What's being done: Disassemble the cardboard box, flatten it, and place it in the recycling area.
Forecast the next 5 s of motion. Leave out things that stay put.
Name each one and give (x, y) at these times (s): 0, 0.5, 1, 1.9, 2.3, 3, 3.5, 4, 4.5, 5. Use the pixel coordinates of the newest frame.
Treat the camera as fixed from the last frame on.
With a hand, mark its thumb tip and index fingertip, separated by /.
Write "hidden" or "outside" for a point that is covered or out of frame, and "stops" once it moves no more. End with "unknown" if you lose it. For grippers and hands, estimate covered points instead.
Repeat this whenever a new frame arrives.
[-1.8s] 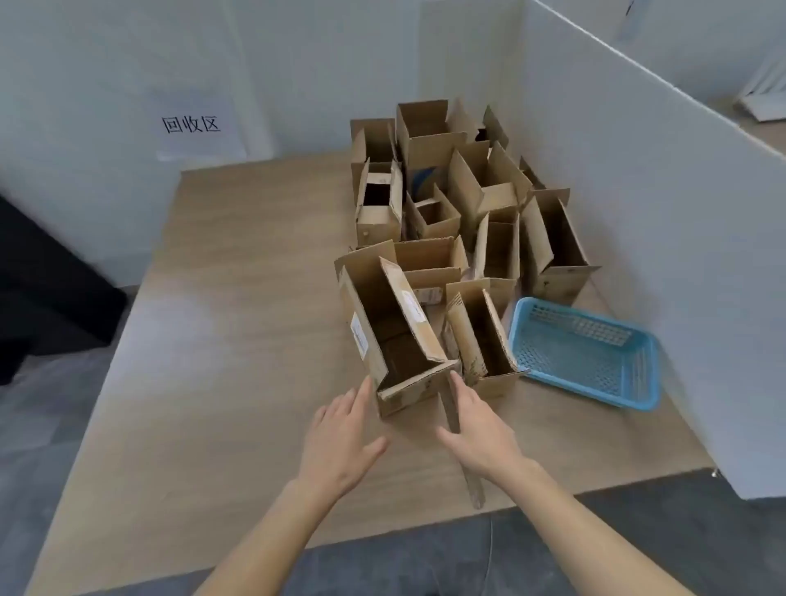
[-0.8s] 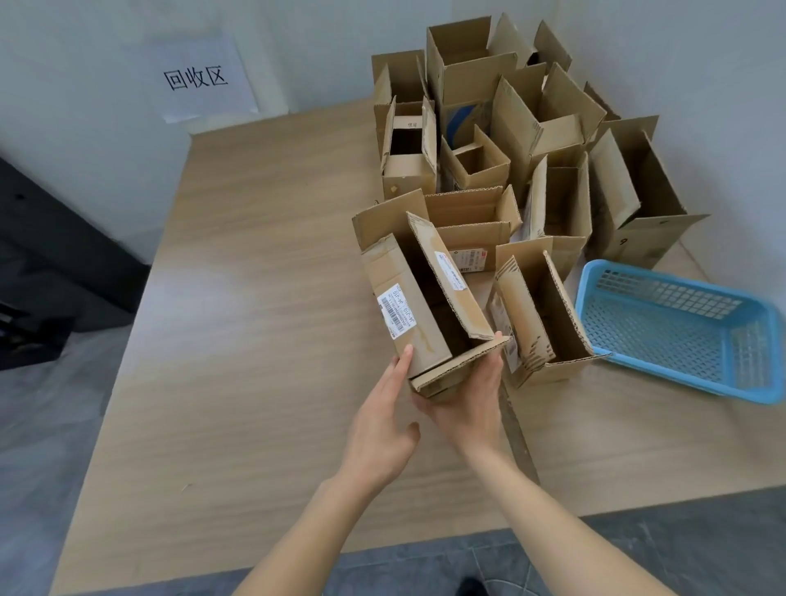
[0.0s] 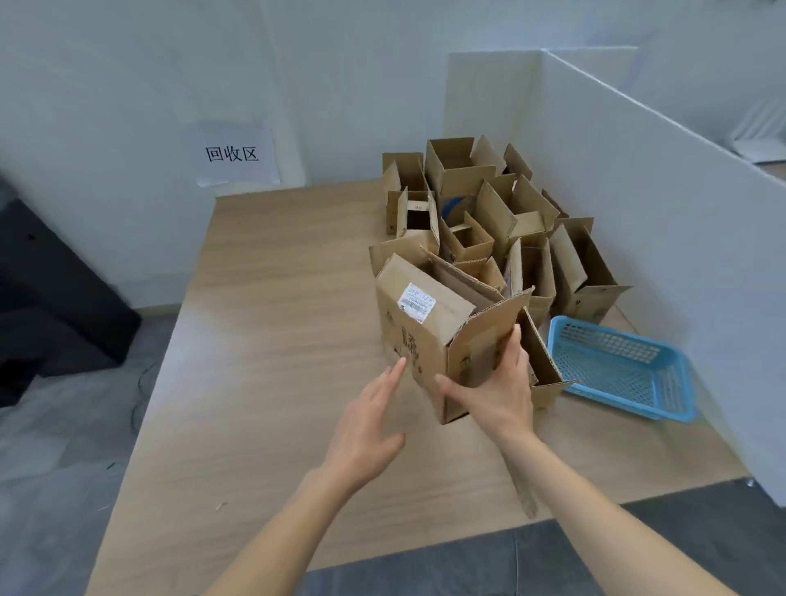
brown cardboard box with Chinese tea logo: (445, 329) (399, 338) (349, 403) (390, 376) (386, 368) (381, 367) (374, 372) stops
strip of clear packing tape: hidden hidden (349, 409) (393, 366) stops
left hand: (395, 435)/(404, 355) (362, 420)/(322, 322) (291, 388)/(256, 346) (384, 398)/(330, 332) (404, 397)/(386, 332) (420, 400)/(397, 340) (406, 391)/(389, 340) (404, 392)/(386, 338) (398, 392)/(387, 336) (400, 397)/(388, 337)
right hand: (433, 380)/(517, 321) (477, 313)/(472, 307) (424, 358)/(435, 343) (431, 371)/(450, 358) (423, 365)/(440, 355) (427, 349)/(425, 356) (424, 374)/(410, 358) (437, 384)/(417, 371) (440, 368)/(417, 369) (399, 338)/(406, 341)

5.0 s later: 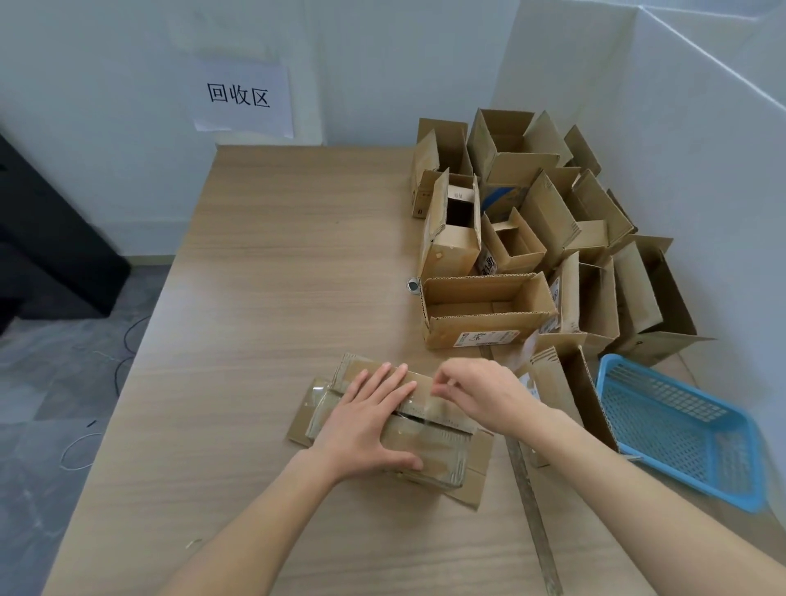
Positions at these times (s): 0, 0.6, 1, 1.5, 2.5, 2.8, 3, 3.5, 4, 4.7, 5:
brown cardboard box with Chinese tea logo: (395, 428) (379, 436) (380, 442) (381, 446) (360, 453) (375, 453) (371, 453) (370, 454) (368, 456) (377, 463) (375, 460)
strip of clear packing tape: (415, 417) (384, 418) (382, 419) (374, 407) (345, 424) (366, 414) (357, 414) (344, 411) (339, 407) (360, 425) (379, 423)
left hand: (424, 461)/(414, 374) (393, 456)/(362, 366) (381, 461)/(368, 360) (372, 468)/(366, 354) (364, 472)/(292, 383) (350, 453)/(327, 404) (351, 449)/(343, 415) (350, 451)/(334, 416) (346, 450)/(326, 417) (362, 457)/(345, 431) (359, 454)/(337, 427)
right hand: (431, 385)/(437, 387) (403, 449)/(393, 411) (392, 420)/(397, 416) (382, 368)/(384, 372) (354, 428)/(357, 427) (382, 425)/(378, 420) (356, 415)/(361, 408) (346, 417)/(343, 416) (341, 403)/(340, 404) (337, 429)/(337, 395) (371, 469)/(371, 387)

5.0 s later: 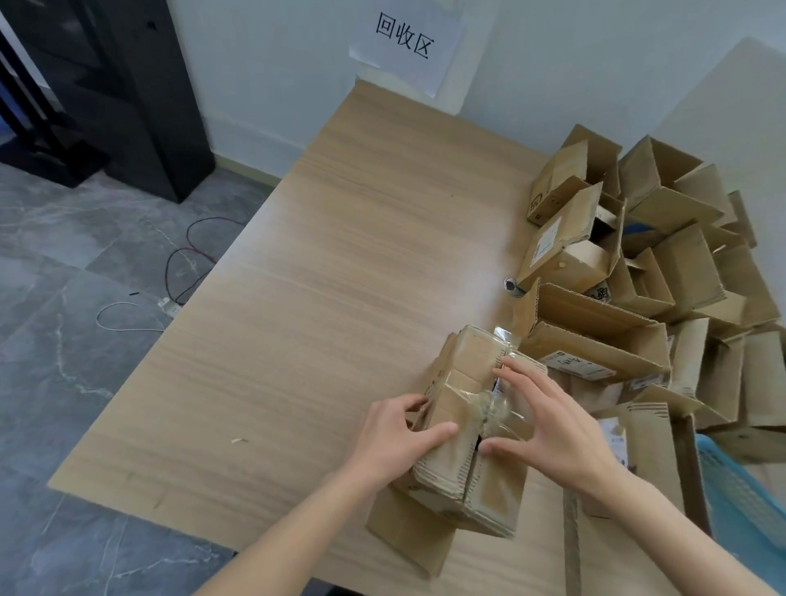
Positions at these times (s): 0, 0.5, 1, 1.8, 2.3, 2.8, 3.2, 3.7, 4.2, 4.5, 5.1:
brown cardboard box with Chinese tea logo: (473, 439) (482, 422) (483, 416) (483, 416) (484, 415) (483, 414) (482, 413) (486, 413) (490, 411) stops
strip of clear packing tape: (491, 403) (496, 391) (502, 391) (494, 393) (502, 393) (495, 387) (498, 383) (505, 380) stops
left hand: (462, 425)/(426, 390) (459, 407)/(455, 380) (504, 448)/(458, 374) (504, 447)/(459, 371) (504, 449)/(461, 374) (500, 446)/(461, 373) (501, 445)/(462, 372) (500, 446)/(470, 367) (499, 442)/(476, 360) stops
right hand: (476, 446)/(488, 364) (518, 410)/(519, 408) (530, 406)/(524, 394) (523, 442)/(518, 436) (519, 420)/(525, 427) (524, 415)/(531, 423) (522, 407)/(528, 408) (529, 407)/(534, 409) (519, 440)/(537, 416) (518, 437)/(520, 429) (518, 436)/(527, 439)

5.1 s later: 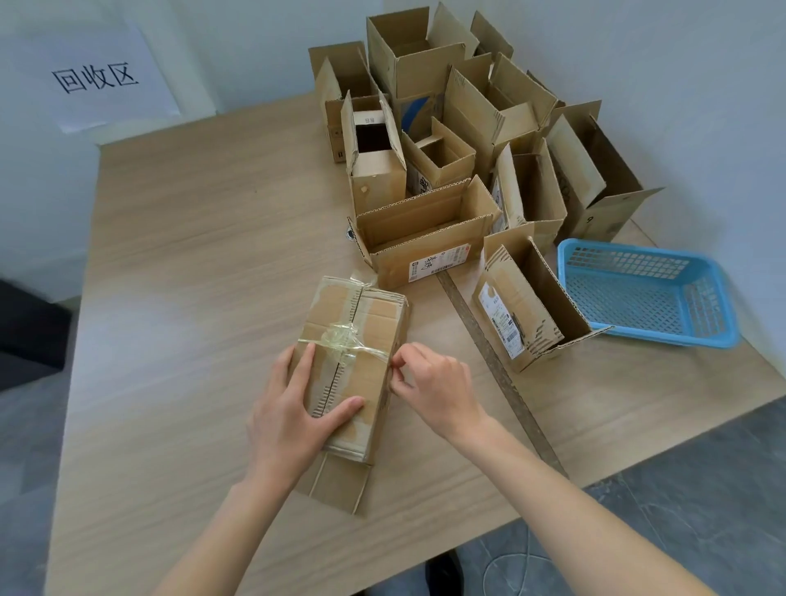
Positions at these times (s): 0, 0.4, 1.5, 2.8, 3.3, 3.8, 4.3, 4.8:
brown cardboard box with Chinese tea logo: (348, 375) (347, 375) (360, 378) (378, 376) (396, 381) (409, 380) (406, 395) (405, 397)
strip of clear packing tape: (344, 339) (344, 338) (375, 325) (393, 276) (433, 283) (457, 305) (421, 292) (379, 303)
left hand: (360, 399)/(313, 342) (360, 400)/(312, 342) (377, 403)/(337, 336) (385, 413)/(358, 339) (396, 423)/(370, 338) (429, 438)/(405, 335) (426, 456)/(415, 348) (430, 453)/(415, 348)
right hand: (394, 371)/(400, 368) (390, 379)/(393, 371) (386, 304)/(379, 299) (398, 274)/(418, 291) (437, 281)/(440, 303) (456, 320)/(452, 307) (434, 291)/(429, 291) (388, 299)/(385, 307)

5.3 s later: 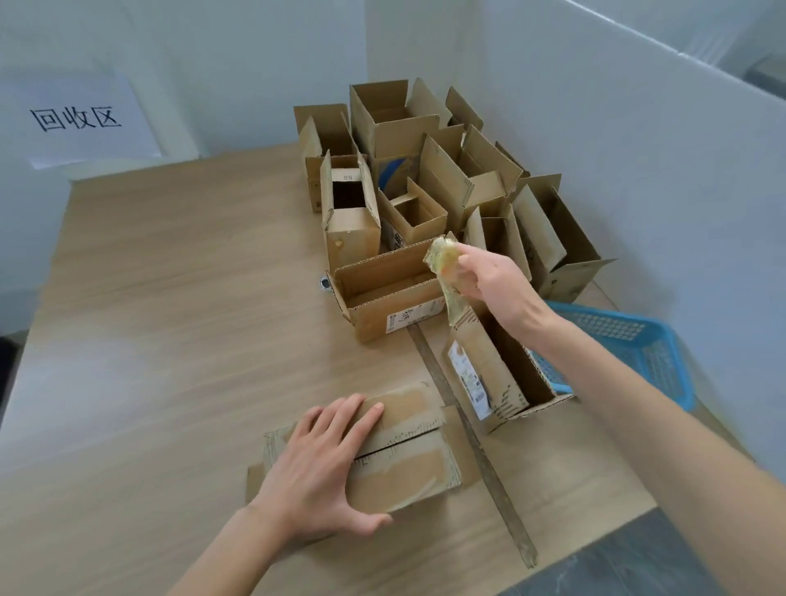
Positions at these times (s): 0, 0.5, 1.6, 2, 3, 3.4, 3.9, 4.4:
brown cardboard box with Chinese tea logo: (362, 457) (397, 421) (399, 415) (397, 417) (387, 439) (361, 443) (271, 390) (277, 494)
strip of clear packing tape: (443, 261) (574, 315) (558, 363) (558, 363) (558, 363) (558, 363) hidden hidden
left hand: (393, 528)/(377, 408) (430, 469)/(403, 368) (428, 467)/(404, 369) (428, 466)/(404, 368) (389, 460)/(350, 375) (325, 456)/(292, 362) (130, 465)/(152, 361) outside/(229, 566)
right hand: (461, 254)/(443, 245) (583, 322)/(586, 313) (544, 359)/(559, 325) (554, 322)/(559, 303) (441, 435)/(465, 443) (399, 434)/(412, 327) (366, 279)/(376, 273) (394, 486)/(379, 431)

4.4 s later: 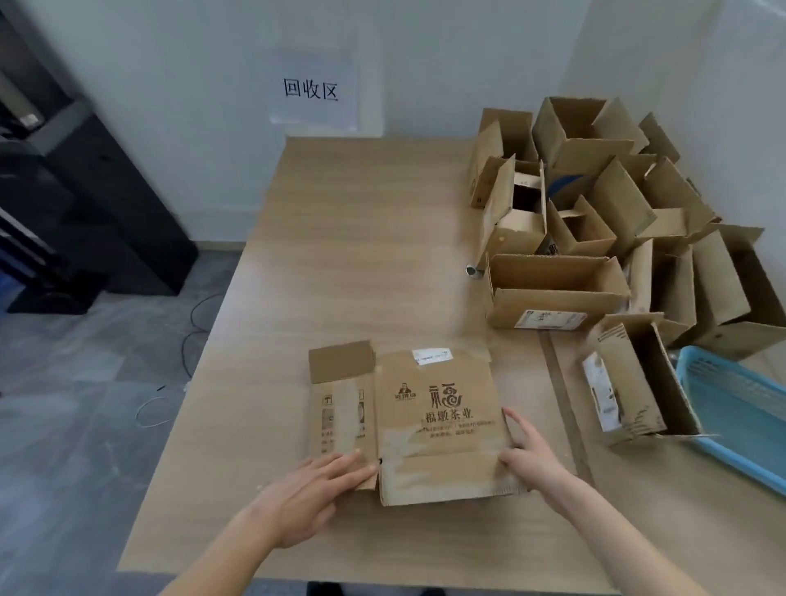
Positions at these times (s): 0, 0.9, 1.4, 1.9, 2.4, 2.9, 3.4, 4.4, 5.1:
brown cardboard box with Chinese tea logo: (415, 424) (404, 428) (403, 425) (404, 429) (317, 366) outside outside (116, 49) (273, 108)
left hand: (329, 493)/(377, 459) (398, 435)/(387, 392) (397, 432)/(388, 390) (375, 460)/(327, 408) (276, 412)/(217, 341) outside outside (70, 71)/(49, 12) (237, 116)/(233, 84)
right hand: (509, 459)/(503, 410) (432, 410)/(438, 373) (431, 409)/(438, 371) (453, 446)/(471, 404) (374, 383)/(408, 322) (46, 265)/(113, 169) outside/(5, 96) (156, 66)/(204, 24) (299, 121)/(338, 104)

